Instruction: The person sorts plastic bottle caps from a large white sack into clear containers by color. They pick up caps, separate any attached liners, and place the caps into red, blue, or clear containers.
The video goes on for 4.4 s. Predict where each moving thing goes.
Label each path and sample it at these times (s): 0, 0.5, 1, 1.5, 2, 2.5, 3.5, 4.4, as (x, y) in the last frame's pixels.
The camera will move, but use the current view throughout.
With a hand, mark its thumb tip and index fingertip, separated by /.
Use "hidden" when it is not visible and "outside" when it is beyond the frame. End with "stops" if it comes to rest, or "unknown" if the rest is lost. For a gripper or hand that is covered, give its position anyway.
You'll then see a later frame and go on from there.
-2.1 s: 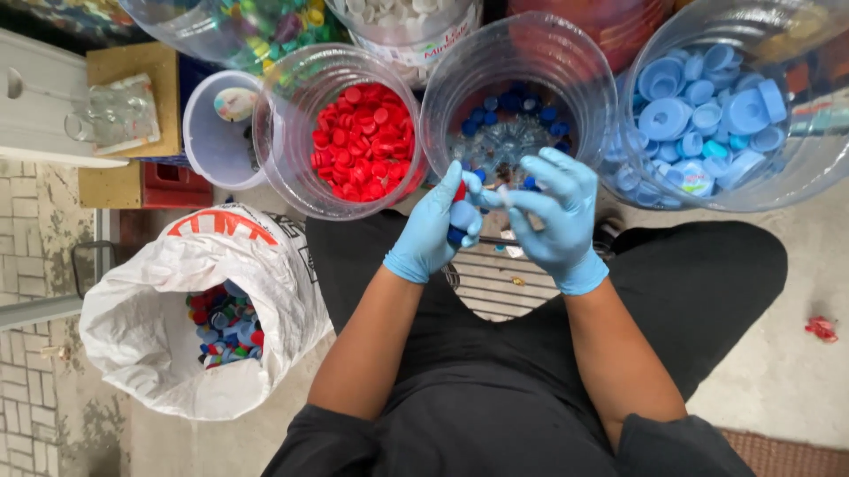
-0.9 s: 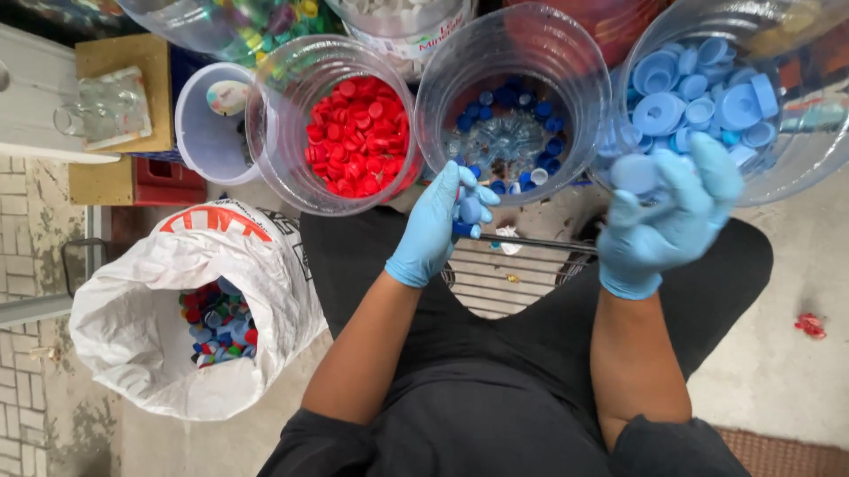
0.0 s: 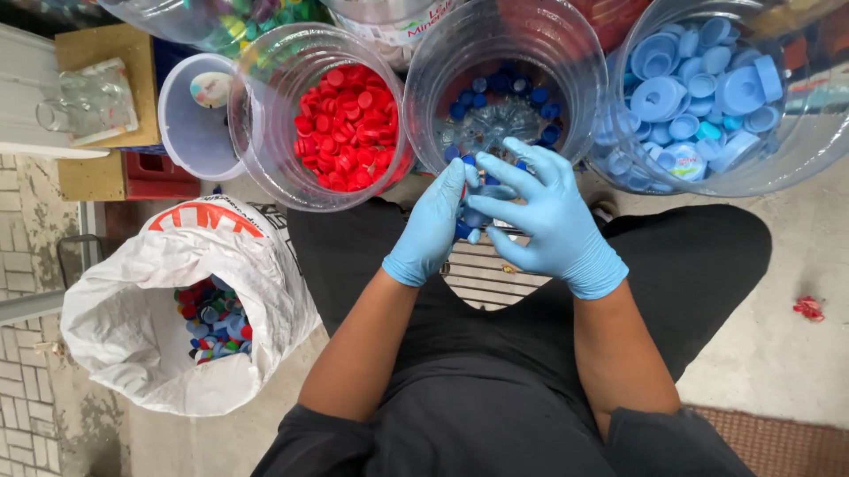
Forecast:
small light blue cap: (474, 215) (514, 212) hidden hidden hidden hidden hidden hidden
small red cap: (461, 192) (471, 202) (443, 185) hidden hidden hidden hidden hidden
small dark blue cap: (463, 229) (468, 239) (438, 228) (331, 195) hidden hidden hidden hidden
left hand: (462, 162)/(479, 187) (464, 165)/(483, 191) (431, 165)/(454, 194) (270, 141)/(323, 124) (397, 164)/(398, 143) (521, 146)/(526, 152) (514, 158)/(515, 168) (509, 187)/(522, 193)
right hand: (481, 230)/(472, 209) (516, 211)/(524, 178) (704, 144)/(763, 105) (610, 160)/(620, 127) (588, 167)/(588, 139) (625, 236)/(594, 220) (538, 255)/(534, 258) (536, 250)/(536, 250)

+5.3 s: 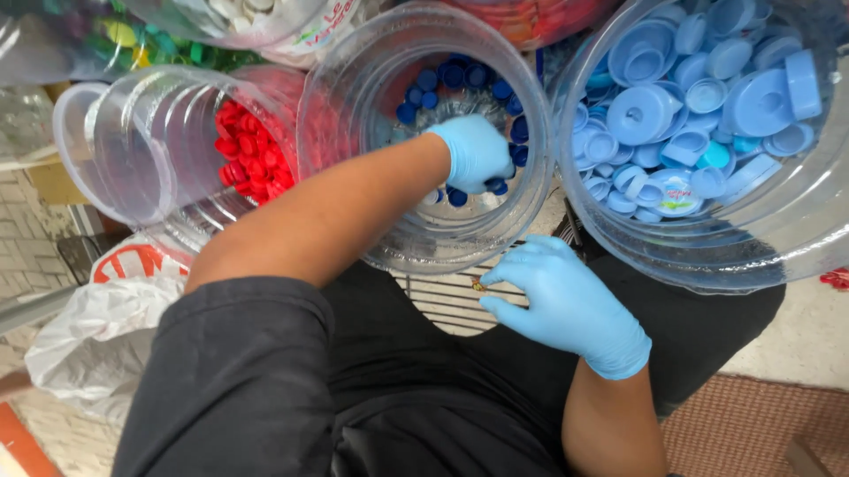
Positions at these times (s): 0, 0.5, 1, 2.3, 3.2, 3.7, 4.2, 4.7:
blue cap with white liner: hidden (458, 165) (484, 224) hidden hidden hidden hidden hidden
small white cap: hidden hidden hidden hidden hidden (440, 170) (207, 205) hidden
left hand: (483, 180)/(484, 175) (462, 186)/(428, 187) (470, 234)/(452, 248) (426, 178)/(425, 172) (456, 197)/(441, 190) (442, 174)/(442, 189) (197, 231)/(238, 210) outside
right hand: (485, 302)/(492, 290) (479, 298)/(464, 281) (468, 236)/(481, 208) (503, 223)/(552, 171) (512, 238)/(517, 181) (527, 256)/(525, 213) (460, 307)/(414, 306) (402, 316)/(362, 318)

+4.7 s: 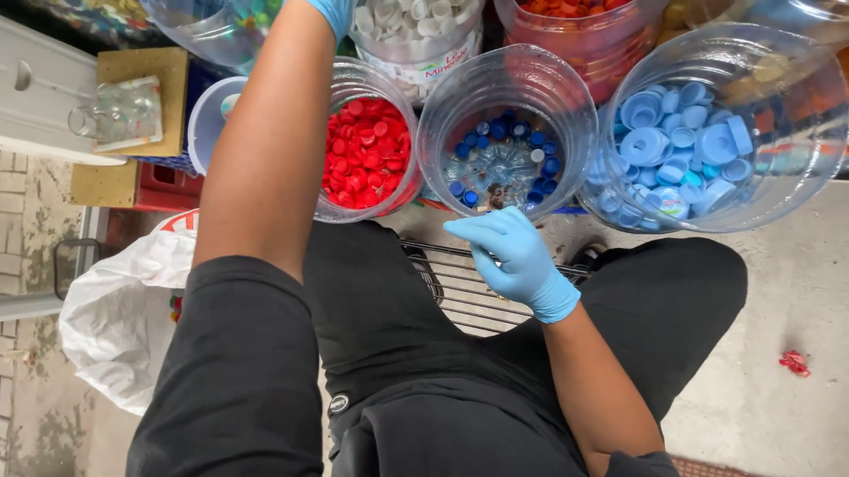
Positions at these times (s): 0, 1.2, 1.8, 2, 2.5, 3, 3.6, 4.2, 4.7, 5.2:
navy and white logo cap: hidden hidden hidden hidden (170, 307) (170, 307) (170, 307) (186, 311) (200, 316) hidden
left hand: outside (193, 305)/(184, 311) (215, 297)/(203, 303) (213, 299)/(193, 312) (179, 301)/(196, 302) (166, 311)/(208, 315) (242, 308)/(223, 297) (245, 282)/(228, 274) (259, 311)/(231, 294) (269, 314)/(261, 307)
right hand: (478, 240)/(451, 230) (484, 279)/(487, 265) (472, 272)/(482, 265) (476, 271)/(482, 263) (476, 270)/(480, 260) (479, 268)/(482, 258) (475, 273)/(477, 258) (477, 275)/(479, 256) stops

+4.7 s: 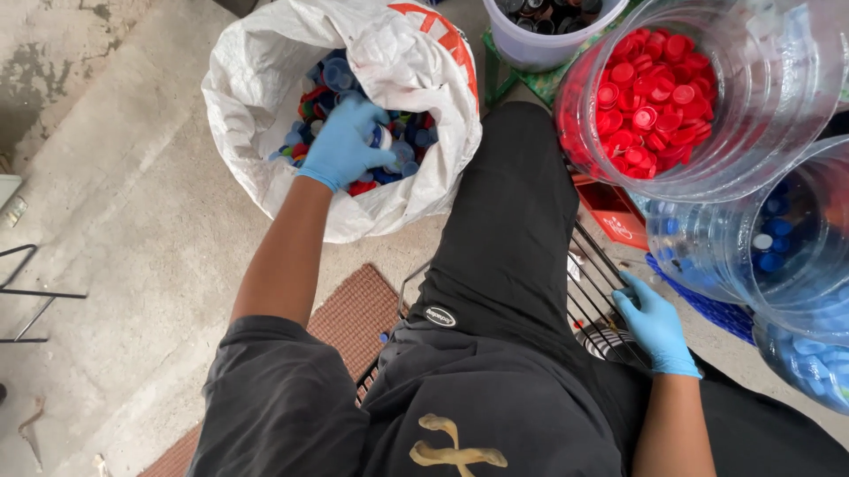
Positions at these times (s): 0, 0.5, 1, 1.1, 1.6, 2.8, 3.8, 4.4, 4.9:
large light blue cap with label: hidden hidden (323, 121) (343, 121) (757, 293) (843, 301) outside hidden hidden
navy and white logo cap: (381, 136) hidden hidden hidden (808, 302) outside outside (847, 306) outside
left hand: (401, 163)/(388, 123) (393, 167)/(391, 154) (329, 134)/(325, 88) (341, 135)/(347, 85) (714, 318)/(764, 267) (829, 313)/(836, 240) (811, 323)/(819, 247) (839, 273)/(797, 235) (832, 259)/(796, 242)
right hand: (614, 297)/(622, 278) (608, 298)/(620, 278) (619, 297)/(627, 263) (621, 292)/(622, 260) (731, 303)/(813, 268) (792, 312)/outside outside outside (811, 322)/outside

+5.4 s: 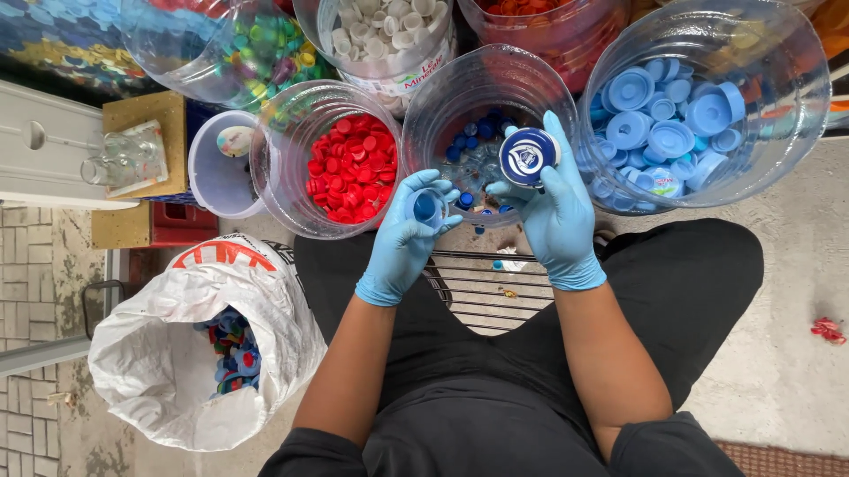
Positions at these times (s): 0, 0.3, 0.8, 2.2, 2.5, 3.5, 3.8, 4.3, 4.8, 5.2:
navy and white logo cap: (528, 156) (552, 143) (508, 162) (484, 174) stops
large light blue cap: (430, 208) (433, 202) (440, 213) (437, 211) (450, 216) (473, 224) (468, 212) (500, 136) (706, 148) (706, 148)
dark teal cap: (424, 207) (425, 194) (430, 203) hidden hidden hidden (493, 202) (519, 189) (544, 175) (532, 112)
left hand: (437, 228)/(435, 172) (430, 199)/(430, 167) (427, 207)/(440, 178) (457, 238)/(427, 189) (465, 241)/(431, 187) (491, 255)/(462, 195) (489, 240)/(455, 187) (554, 174)/(512, 140) (553, 206)/(575, 142) (559, 128)/(549, 96)
right hand: (544, 169)/(551, 117) (572, 157)/(585, 110) (509, 190)/(531, 126) (554, 160)/(584, 117) (557, 170)/(558, 132) (461, 224)/(471, 203) (495, 195)/(488, 191) (508, 183)/(500, 174) (555, 161)/(540, 155) (549, 169)/(533, 149)

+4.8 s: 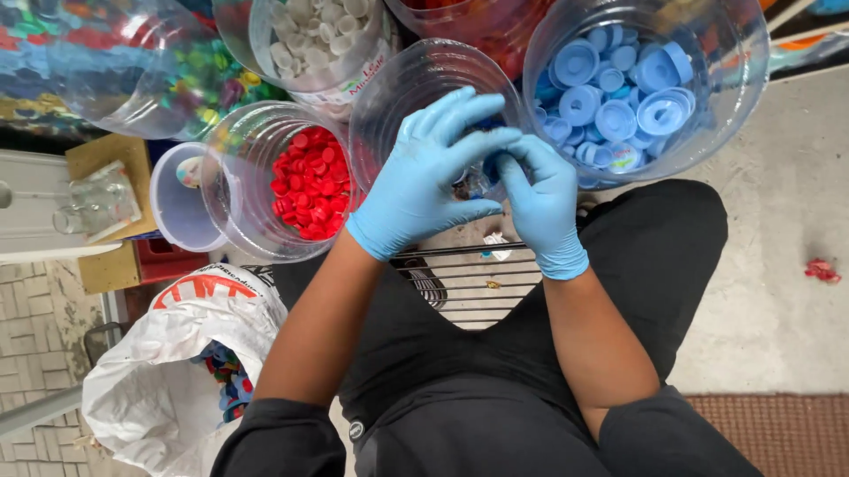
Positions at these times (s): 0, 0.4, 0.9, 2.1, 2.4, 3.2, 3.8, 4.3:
dark teal cap: (494, 168) (454, 112) outside (262, 254) (399, 201) hidden hidden hidden
left hand: (506, 199)/(514, 132) (485, 125)/(467, 94) outside (234, 242)/(253, 230) (399, 212)/(409, 172) (214, 270)/(219, 244) (170, 393)/(184, 393) (207, 344)/(235, 354)
right hand: (502, 152)/(486, 148) (497, 161)/(479, 142) (467, 179)/(448, 159) (441, 291)/(436, 260) (435, 283)/(449, 260) (441, 284)/(444, 249) (436, 284)/(442, 245) (437, 283)/(448, 243)

